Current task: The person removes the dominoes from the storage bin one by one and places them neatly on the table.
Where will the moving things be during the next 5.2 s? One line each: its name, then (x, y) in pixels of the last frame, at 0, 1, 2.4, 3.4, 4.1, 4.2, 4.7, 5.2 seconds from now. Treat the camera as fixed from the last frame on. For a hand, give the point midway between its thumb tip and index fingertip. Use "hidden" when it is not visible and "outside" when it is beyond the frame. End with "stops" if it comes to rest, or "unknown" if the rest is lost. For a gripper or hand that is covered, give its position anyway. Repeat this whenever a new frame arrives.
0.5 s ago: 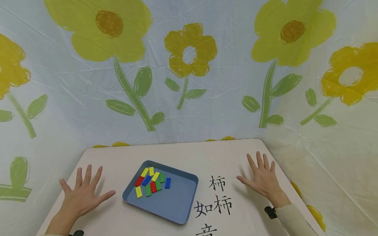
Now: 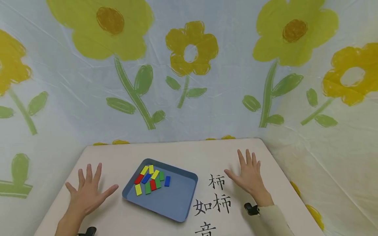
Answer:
blue domino: (167, 181) (167, 181) (167, 181) (166, 182) (175, 173) (178, 172) (195, 167) (205, 167)
left hand: (108, 177) (131, 183) (135, 188) stops
right hand: (233, 162) (182, 162) (165, 181) (166, 184) (174, 175) (177, 173) (196, 169) (206, 169)

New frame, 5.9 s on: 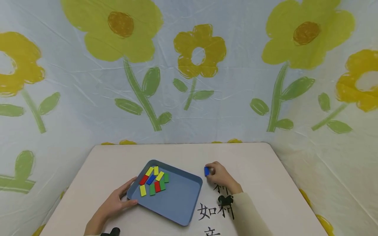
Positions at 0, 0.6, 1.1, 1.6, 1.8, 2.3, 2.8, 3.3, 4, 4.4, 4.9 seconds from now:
right hand: (208, 173) (204, 172) (204, 173) (204, 173) (204, 172) (204, 173) (202, 170) (188, 163) (168, 172) (166, 177) (166, 179)

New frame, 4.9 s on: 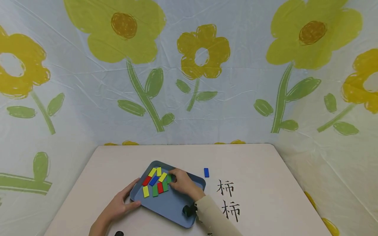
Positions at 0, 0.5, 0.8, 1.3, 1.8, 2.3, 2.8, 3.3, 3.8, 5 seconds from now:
green domino: (169, 178) (170, 180) (171, 180) (172, 178) (176, 174) (185, 170) (201, 166) (212, 168) (212, 172) (212, 172)
right hand: (169, 180) (170, 181) (170, 181) (172, 180) (176, 175) (186, 170) (201, 167) (213, 169) (213, 172) (212, 173)

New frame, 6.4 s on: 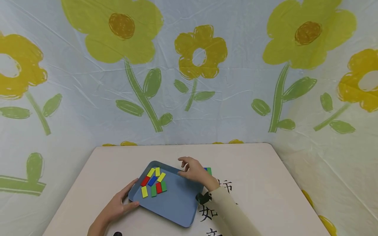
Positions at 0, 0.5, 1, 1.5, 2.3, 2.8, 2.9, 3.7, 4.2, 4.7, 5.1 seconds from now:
green domino: (164, 186) (164, 186) (164, 186) (164, 186) (164, 186) (167, 181) (169, 180) (190, 171) (200, 172) (207, 171) (210, 171)
right hand: (178, 168) (165, 182) (163, 186) (163, 188) (164, 188) (167, 183) (169, 182) (190, 173) (199, 173) (207, 173) (211, 173)

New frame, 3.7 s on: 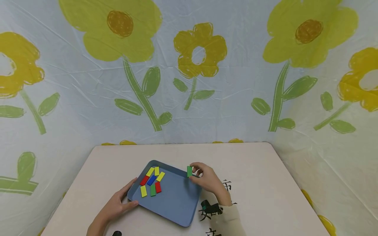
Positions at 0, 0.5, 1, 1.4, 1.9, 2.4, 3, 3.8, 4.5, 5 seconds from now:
green domino: (190, 171) (199, 172) (207, 170) (210, 171) (212, 171) stops
right hand: (189, 173) (199, 173) (206, 172) (210, 172) (213, 172) (214, 172) (214, 173) (213, 173) (215, 172) (210, 168)

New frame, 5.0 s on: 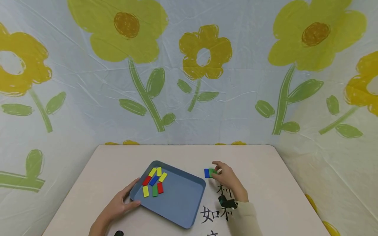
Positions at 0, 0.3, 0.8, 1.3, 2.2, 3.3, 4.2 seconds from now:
red domino: (160, 188) (160, 188) (160, 188) (160, 188) (160, 188) (175, 178) (198, 171)
right hand: (213, 170) (202, 170) (186, 172) (167, 182) (159, 191) (174, 180) (198, 173)

